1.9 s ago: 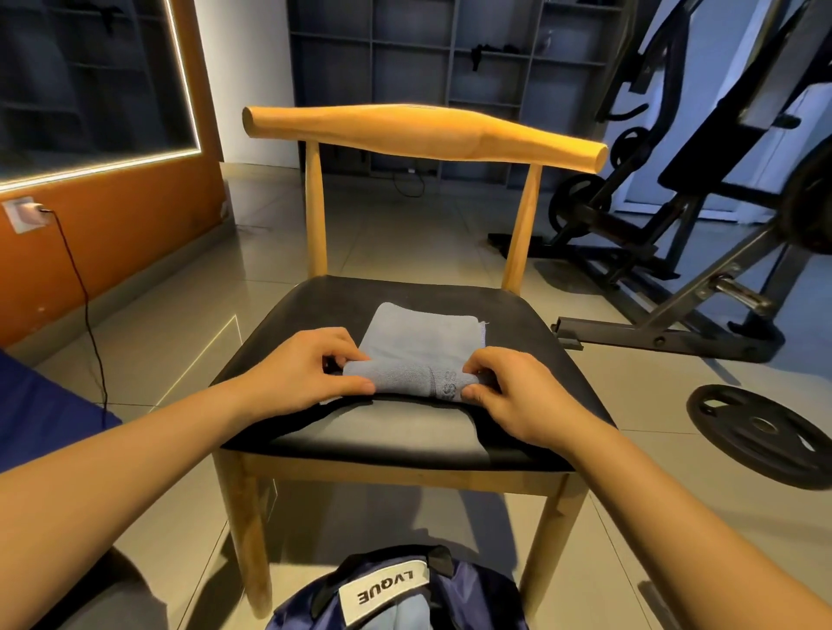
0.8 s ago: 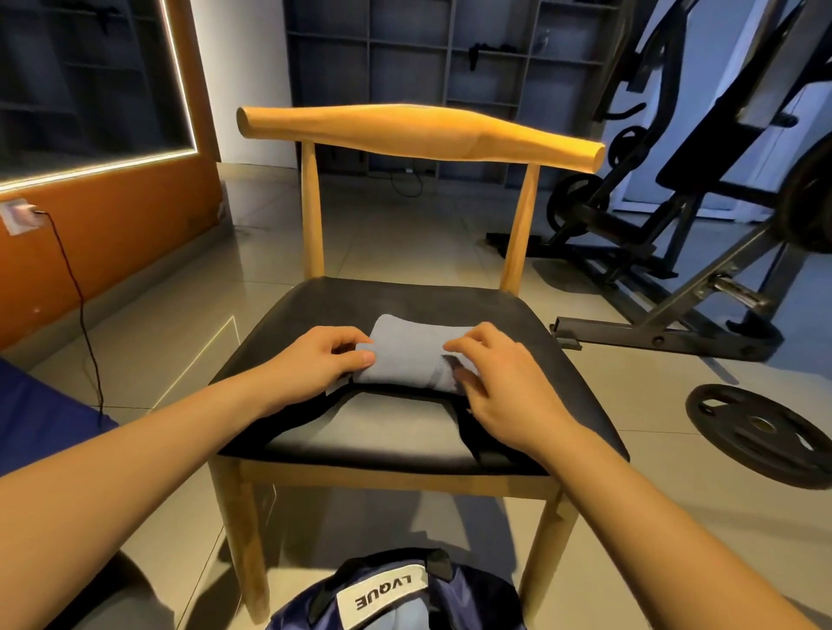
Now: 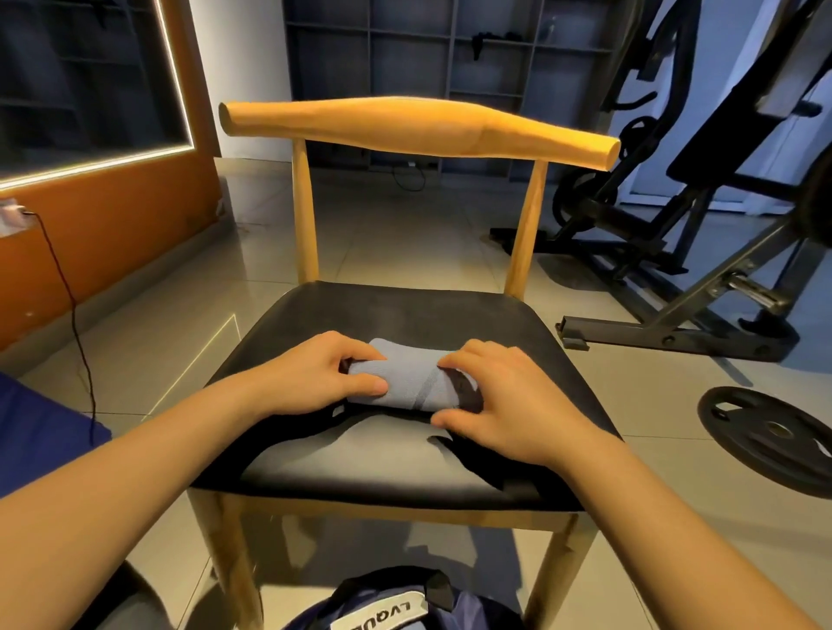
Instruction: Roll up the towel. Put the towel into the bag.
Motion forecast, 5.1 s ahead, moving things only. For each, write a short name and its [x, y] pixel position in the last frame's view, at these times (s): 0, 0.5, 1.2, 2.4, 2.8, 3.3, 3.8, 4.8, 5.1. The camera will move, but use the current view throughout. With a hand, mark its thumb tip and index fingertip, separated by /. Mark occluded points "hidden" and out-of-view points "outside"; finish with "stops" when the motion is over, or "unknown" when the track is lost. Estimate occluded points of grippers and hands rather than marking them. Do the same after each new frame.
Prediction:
light blue towel: [410, 377] [414, 369] [419, 370] [426, 378] [433, 402] outside outside outside outside
navy duffel bag: [400, 607] [400, 607] [400, 607] [400, 607] [400, 607] [400, 607] [400, 607] outside outside
left hand: [388, 381]/[396, 372] [398, 377]/[410, 344] [401, 365]/[402, 348] [409, 383]/[391, 384] [412, 412]/[394, 396] [460, 626]/[479, 613] outside [414, 580]/[403, 585] [423, 573]/[434, 573]
right hand: [434, 407]/[436, 368] [439, 376]/[445, 377] [445, 380]/[448, 365] [462, 355]/[445, 361] [471, 385]/[454, 370] outside outside outside outside

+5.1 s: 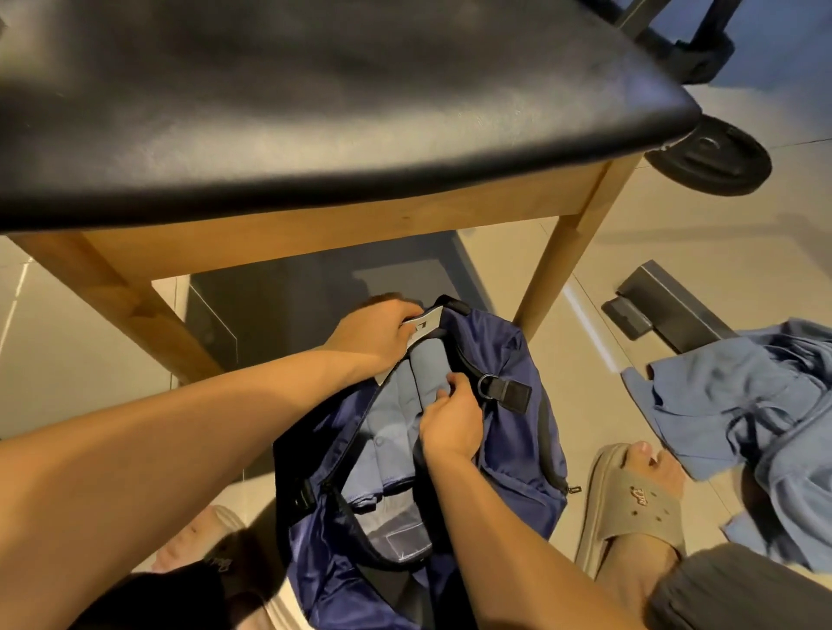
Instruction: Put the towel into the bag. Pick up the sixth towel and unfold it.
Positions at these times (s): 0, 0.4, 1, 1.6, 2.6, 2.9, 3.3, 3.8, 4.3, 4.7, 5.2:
light blue towel: [433, 377] [443, 389] [445, 401] [449, 403] [442, 407] [445, 396] [438, 389] [429, 376] [442, 388] [462, 434] hidden
navy duffel bag: [413, 474] [416, 468] [418, 469] [421, 465] [418, 472] [412, 473] [418, 471] [410, 457] [408, 467] [423, 419] [423, 419]
left hand: [413, 320]/[424, 319] [471, 337]/[480, 329] [487, 331]/[470, 339] [504, 326]/[465, 335] [513, 358]/[487, 347] [515, 356]/[488, 349] [489, 338]/[481, 332] [433, 314]/[421, 302] [439, 325]/[426, 325] [532, 356]/[517, 356] [768, 452]/[755, 455]
right hand: [448, 393]/[452, 373] [462, 389]/[460, 367] [463, 400]/[460, 384] [457, 396]/[465, 377] [447, 426]/[458, 377] [425, 411]/[439, 382] [419, 406]/[435, 378] [410, 400]/[424, 362] [418, 421]/[424, 395] [596, 418]/[576, 417] outside

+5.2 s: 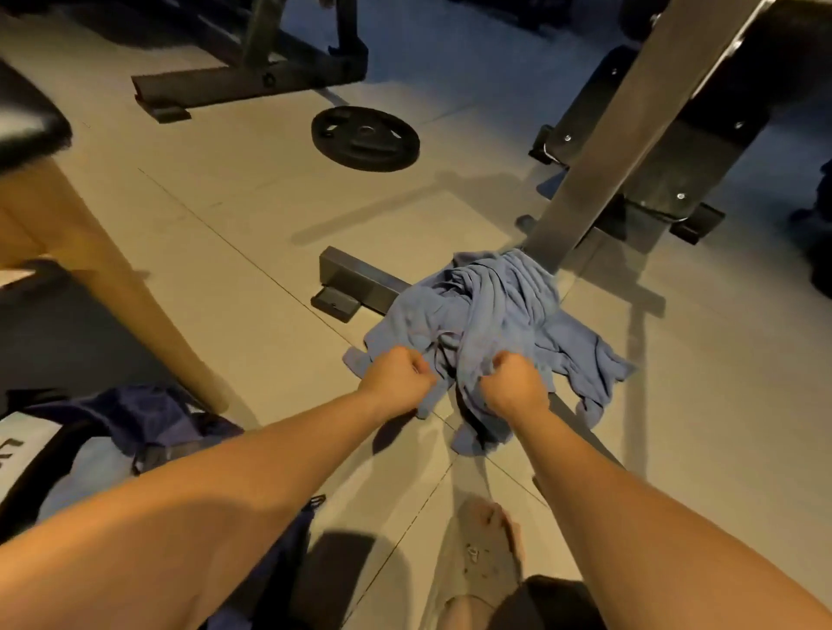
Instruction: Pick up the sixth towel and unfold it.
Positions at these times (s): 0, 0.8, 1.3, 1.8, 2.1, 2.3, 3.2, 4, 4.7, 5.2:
light blue towel: [449, 351] [433, 332] [277, 122] outside outside outside hidden outside hidden hidden
left hand: [430, 377]/[419, 386] [443, 294]/[442, 305] outside/[253, 29] unknown
right hand: [491, 375]/[489, 378] [469, 295]/[465, 257] outside/[344, 57] outside unknown

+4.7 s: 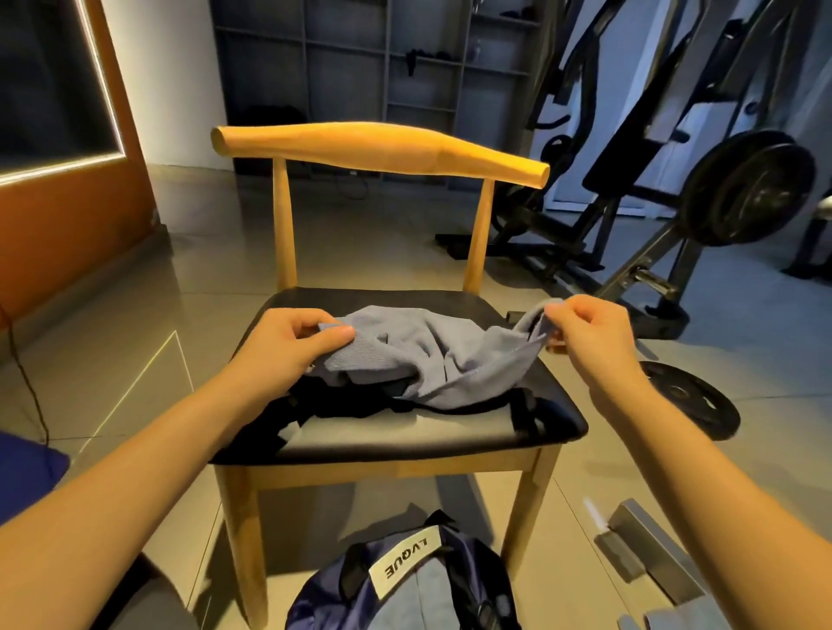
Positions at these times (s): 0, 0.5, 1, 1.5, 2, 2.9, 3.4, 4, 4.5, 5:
light blue towel: [422, 356] [405, 370] [404, 370] [444, 362] [442, 388] [446, 394] [470, 383] [474, 385] [480, 390] [461, 390]
left hand: [351, 326]/[354, 343] [385, 388]/[369, 383] [366, 408]/[363, 409] [433, 345]/[435, 344] [501, 343]/[468, 352] [495, 335]/[489, 346] [450, 410]/[423, 412] [443, 320]/[456, 324] [500, 387]/[492, 399] [495, 414]/[486, 425]
right hand: [549, 311]/[543, 327] [482, 379]/[464, 378] [477, 355]/[470, 362] [502, 323]/[493, 329] [516, 329]/[504, 329] [505, 341]/[490, 337] [600, 376]/[577, 363] [558, 349]/[558, 369] [576, 361]/[565, 389] [511, 378]/[526, 399]

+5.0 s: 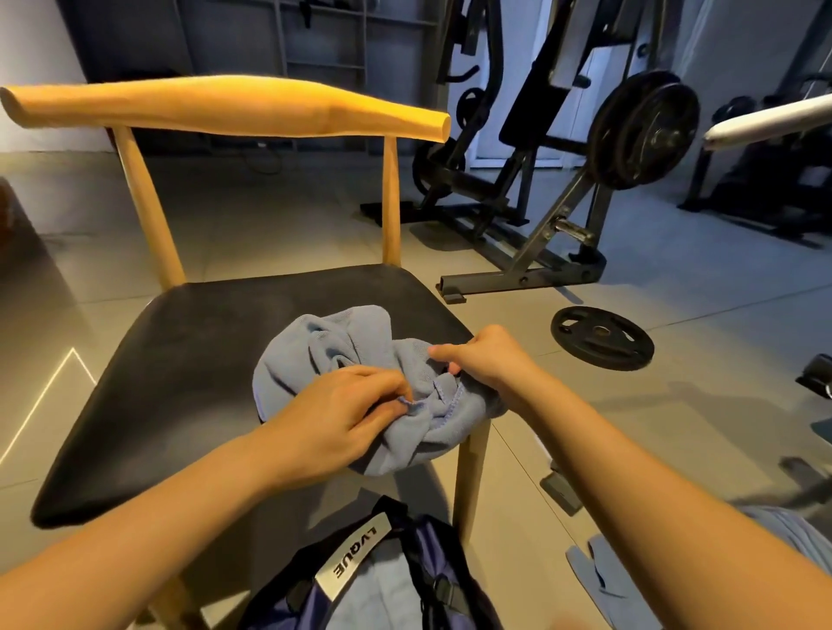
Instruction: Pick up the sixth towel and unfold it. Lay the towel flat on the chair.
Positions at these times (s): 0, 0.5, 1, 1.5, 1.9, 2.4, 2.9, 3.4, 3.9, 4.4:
light blue towel: [377, 377] [387, 348] [379, 360] [378, 353] [361, 341] [325, 242] [273, 219] [237, 207] [301, 371] [307, 366]
left hand: [410, 401]/[404, 412] [366, 287]/[377, 290] [382, 288]/[383, 284] [265, 286]/[258, 289] [226, 260]/[221, 259] [121, 103]/[111, 89] outside outside [116, 201]/[117, 204] [185, 280]/[182, 276]
right hand: [432, 353]/[450, 372] [425, 263]/[427, 263] [401, 269]/[399, 279] [498, 247]/[488, 282] [482, 276]/[471, 279] [490, 128]/[477, 133] outside [473, 12]/[444, 26] [405, 174]/[408, 178] [374, 251]/[371, 252]

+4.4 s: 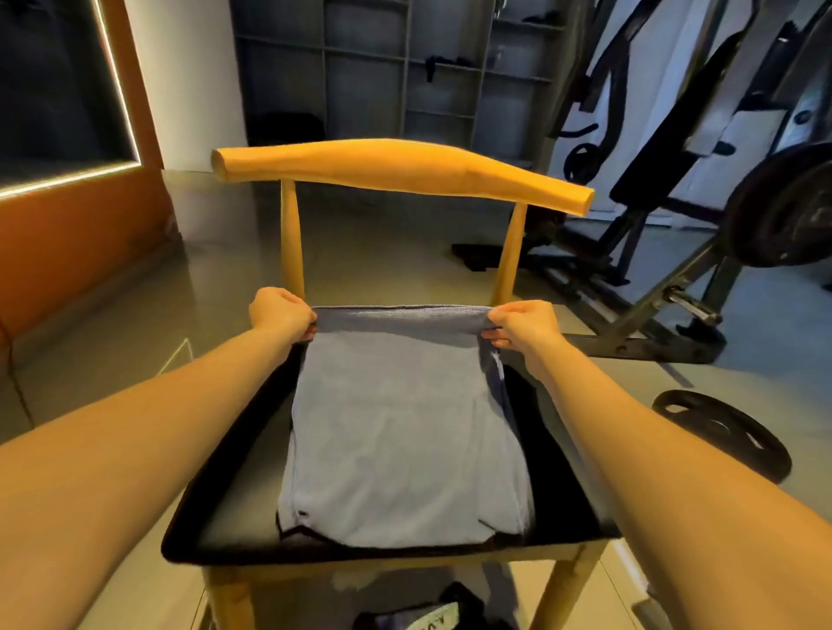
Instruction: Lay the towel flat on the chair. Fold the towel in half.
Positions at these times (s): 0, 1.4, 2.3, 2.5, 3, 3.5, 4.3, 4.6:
light blue towel: [406, 426] [412, 431] [415, 443] [413, 442] [412, 444] [416, 458] [425, 464] [428, 449]
left hand: [309, 320]/[308, 317] [433, 492]/[413, 455] [296, 486]/[287, 514] [300, 492]/[292, 506] [251, 501]/[263, 509] [281, 498]/[249, 546] [256, 528]/[285, 524] [266, 485]/[285, 476]
right hand: [491, 319]/[488, 319] [558, 520]/[556, 524] [548, 515]/[548, 520] [545, 513]/[547, 514] [564, 511]/[562, 503] [571, 519]/[564, 520] [607, 525]/[581, 519] [603, 482]/[591, 483]

